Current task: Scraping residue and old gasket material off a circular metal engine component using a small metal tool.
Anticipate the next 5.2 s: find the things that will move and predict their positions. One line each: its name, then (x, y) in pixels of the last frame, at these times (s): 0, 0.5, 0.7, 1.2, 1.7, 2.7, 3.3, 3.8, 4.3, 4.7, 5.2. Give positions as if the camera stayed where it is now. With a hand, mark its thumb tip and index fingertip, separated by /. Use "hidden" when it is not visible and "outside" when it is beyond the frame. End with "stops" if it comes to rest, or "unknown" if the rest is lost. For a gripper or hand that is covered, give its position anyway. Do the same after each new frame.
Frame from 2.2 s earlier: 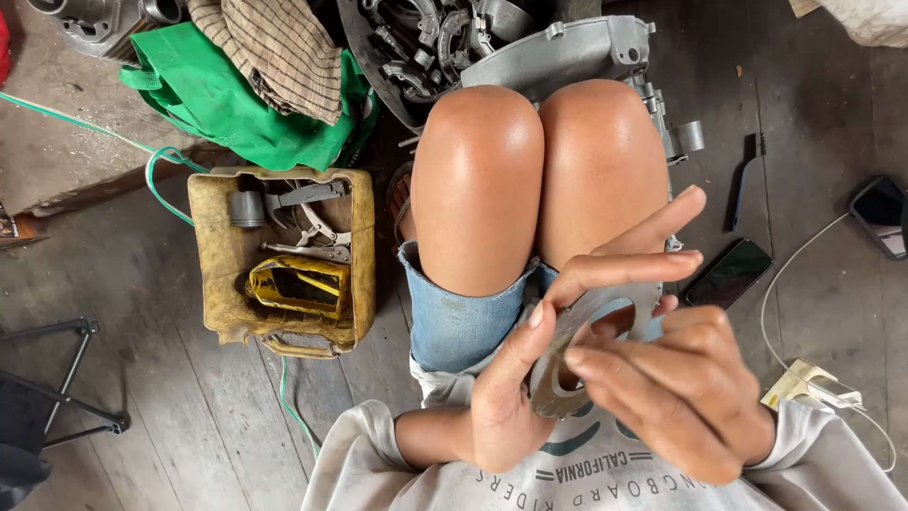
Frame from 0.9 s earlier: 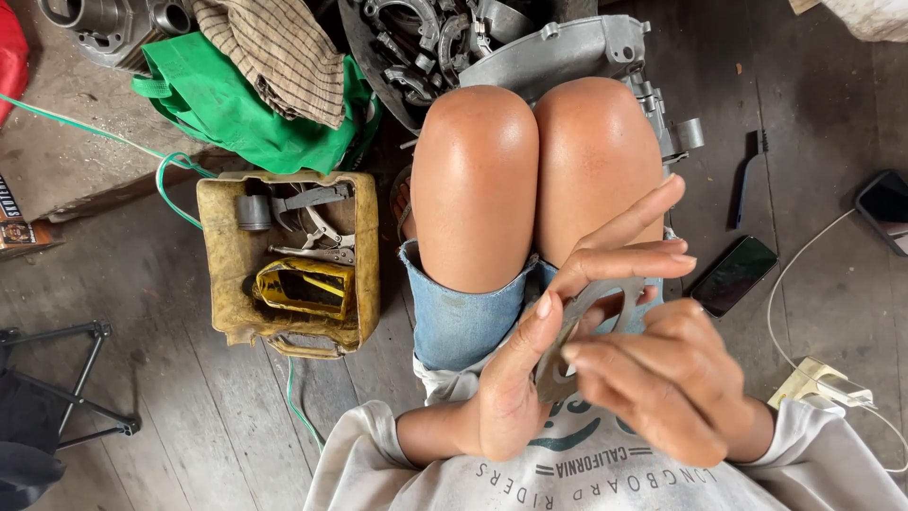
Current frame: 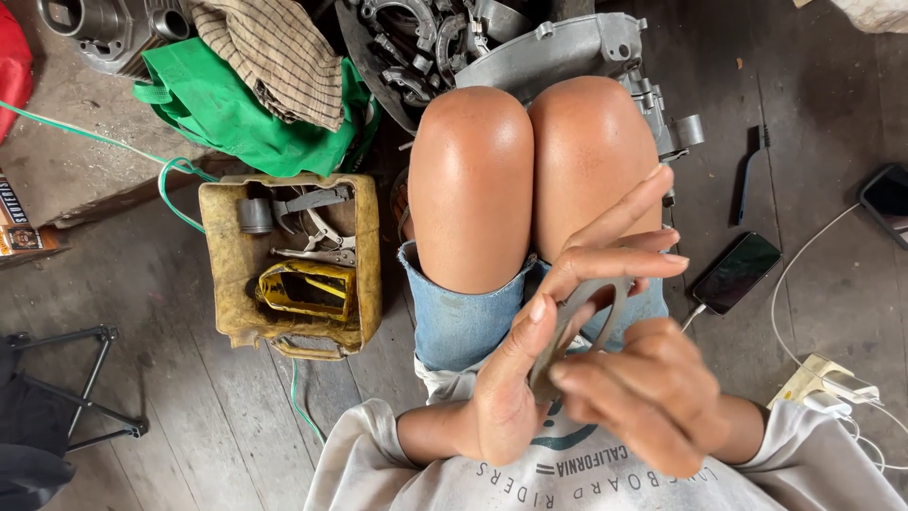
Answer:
flat metal ring plate: (579, 332) (577, 328) (575, 329) (568, 327) (562, 328) (558, 328) (556, 326) (563, 326) stops
left hand: (543, 293)/(677, 269) (545, 281)/(667, 274) (543, 286)/(658, 278) (536, 282)/(642, 280) (533, 285)/(645, 273) (518, 286)/(625, 287) (515, 285)/(622, 292) (512, 289)/(620, 297) (541, 294)/(635, 307) (527, 298)/(633, 303) (523, 294)/(630, 302)
right hand: (553, 401)/(571, 370) (564, 342)/(583, 336) (557, 378)/(572, 355) (552, 386)/(559, 355) (562, 310)/(575, 317) (547, 365)/(557, 338) (541, 356)/(552, 337) (534, 386)/(534, 361) (558, 322)/(575, 315) (558, 323)/(567, 327) (542, 355)/(553, 342)

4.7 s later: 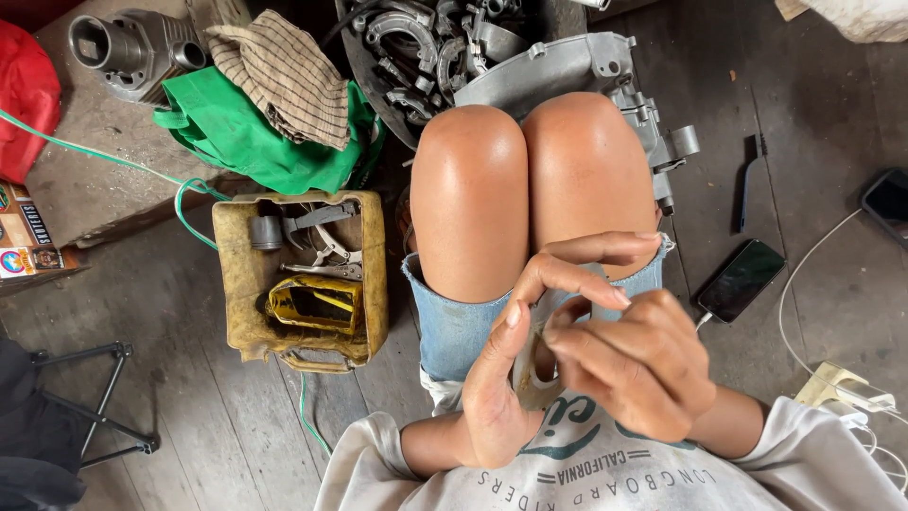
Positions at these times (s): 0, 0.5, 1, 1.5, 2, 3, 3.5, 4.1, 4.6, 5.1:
right hand: (554, 331)/(562, 334) (537, 361)/(548, 348) (548, 347)/(561, 338) (537, 344)/(546, 340) (547, 348)/(555, 337) (543, 375)/(555, 358) (553, 345)/(568, 337) (545, 358)/(557, 346) (533, 381)/(549, 369) (562, 321)/(576, 328)

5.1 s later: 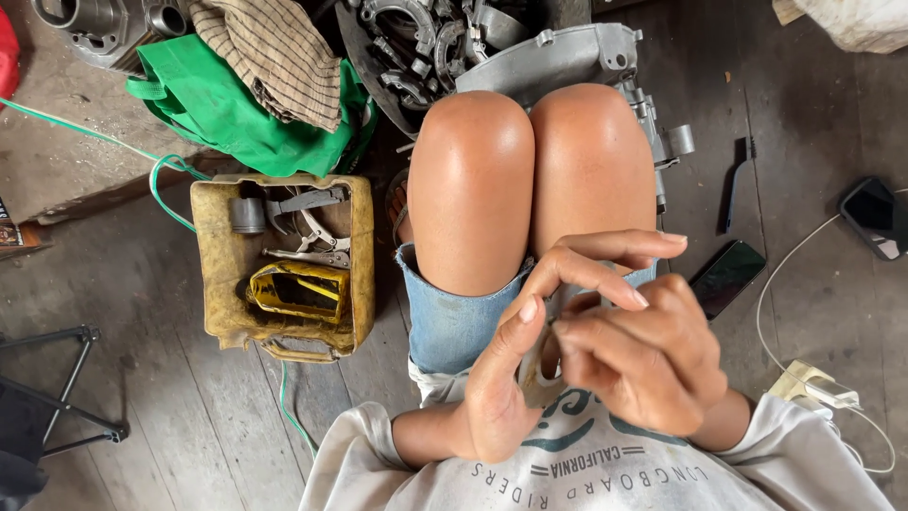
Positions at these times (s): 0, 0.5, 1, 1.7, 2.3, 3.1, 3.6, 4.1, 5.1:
flat metal ring plate: (558, 336) (560, 336) (580, 378) (576, 347) (582, 308) (580, 299) (582, 309) (584, 312) (587, 327)
small thin metal scraper blade: hidden hidden (837, 274) (819, 262) (719, 275) (626, 270) hidden hidden hidden
left hand: (534, 298)/(633, 308) (545, 294)/(634, 318) (491, 290)/(653, 358) (456, 266)/(578, 243) (537, 237)/(565, 236) (591, 343)/(575, 198) (579, 370)/(606, 221) (588, 385)/(607, 223) (582, 391)/(616, 242)
right hand: (558, 313)/(574, 319) (546, 346)/(556, 352) (890, 263)/(851, 284) (872, 241)/(844, 258) (733, 264)/(758, 257) (626, 275)/(650, 265) (583, 320)/(595, 308) (586, 334)/(598, 311) (588, 332)/(600, 315)

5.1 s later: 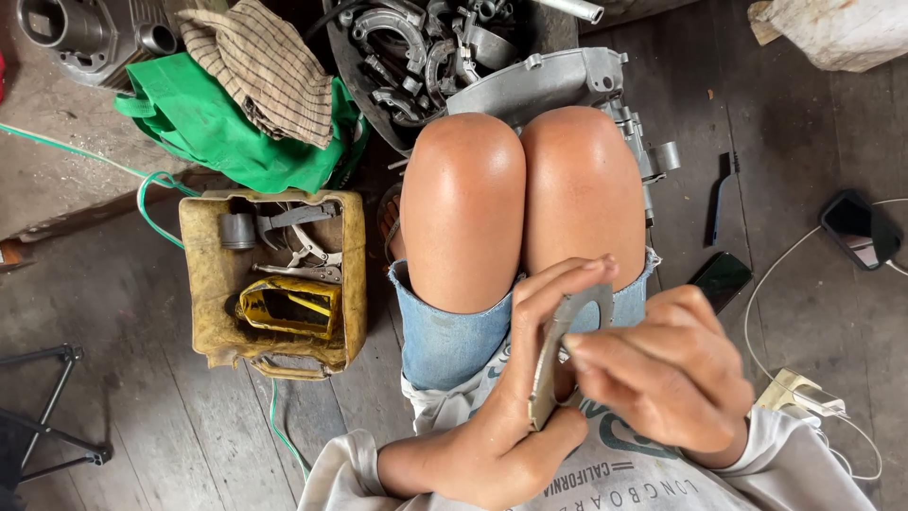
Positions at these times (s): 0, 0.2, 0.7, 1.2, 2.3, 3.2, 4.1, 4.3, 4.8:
flat metal ring plate: (570, 351) (570, 352) (578, 359) (577, 360) (584, 361) (585, 360) (592, 411) (595, 401) (578, 385)
small thin metal scraper blade: hidden hidden hidden hidden hidden hidden (677, 378) (702, 385) (654, 402)
left hand: (566, 414)/(597, 268) (564, 421)/(592, 266) (571, 428)/(605, 275) (567, 430)/(609, 279) (570, 427)/(618, 290) (585, 421)/(623, 287) (541, 459)/(634, 323) (518, 420)/(634, 314) (496, 385)/(603, 298)
right hand: (573, 352)/(585, 336) (568, 364)/(578, 342) (571, 365)/(587, 346) (571, 373)/(583, 352) (580, 365)/(594, 352) (585, 366)/(599, 359) (680, 380)/(702, 359) (712, 385)/(754, 352) (652, 402)/(662, 399)

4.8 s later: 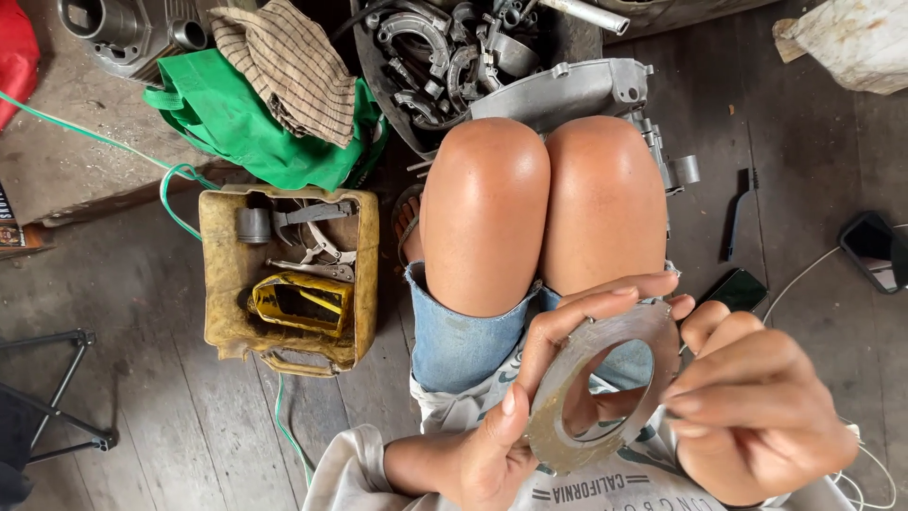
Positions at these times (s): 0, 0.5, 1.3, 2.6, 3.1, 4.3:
flat metal ring plate: (603, 387) (586, 366) (587, 379) (576, 369) (578, 372) (585, 373)
left hand: (522, 382)/(630, 304) (507, 354)/(611, 284) (538, 382)/(621, 293) (532, 378)/(602, 287) (536, 385)/(600, 291) (548, 379)/(618, 296)
right hand: (670, 412)/(681, 409) (589, 349)/(604, 346) (574, 365)/(602, 363) (560, 382)/(580, 382) (565, 349)/(588, 339) (562, 374)/(587, 374)

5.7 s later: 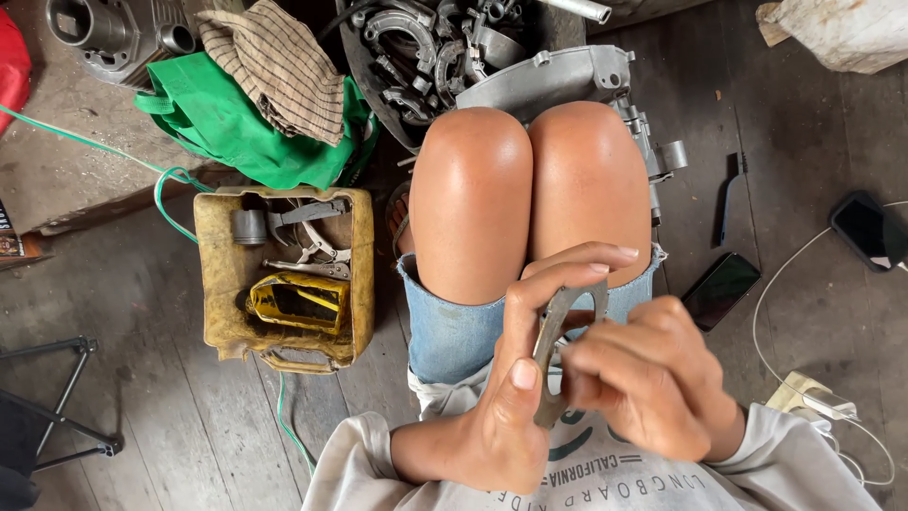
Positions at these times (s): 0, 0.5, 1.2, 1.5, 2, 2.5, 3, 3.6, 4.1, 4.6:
flat metal ring plate: (566, 351) (569, 357) (567, 354) (564, 351) (566, 351) (566, 351) (569, 354) (571, 344) (568, 330) (562, 328)
left hand: (531, 357)/(600, 271) (536, 361)/(603, 272) (526, 358)/(593, 272) (528, 361)/(590, 272) (535, 365)/(591, 275) (535, 371)/(593, 279) (536, 368)/(592, 274) (539, 353)/(594, 263) (539, 326)/(599, 243) (529, 327)/(596, 243)
right hand: (560, 347)/(583, 346) (558, 345)/(586, 335) (550, 351)/(577, 339) (550, 337)/(581, 319) (550, 351)/(581, 336) (549, 343)/(582, 327) (557, 335)/(585, 321) (562, 325)/(584, 307) (569, 309)/(583, 301) (558, 314)/(573, 312)

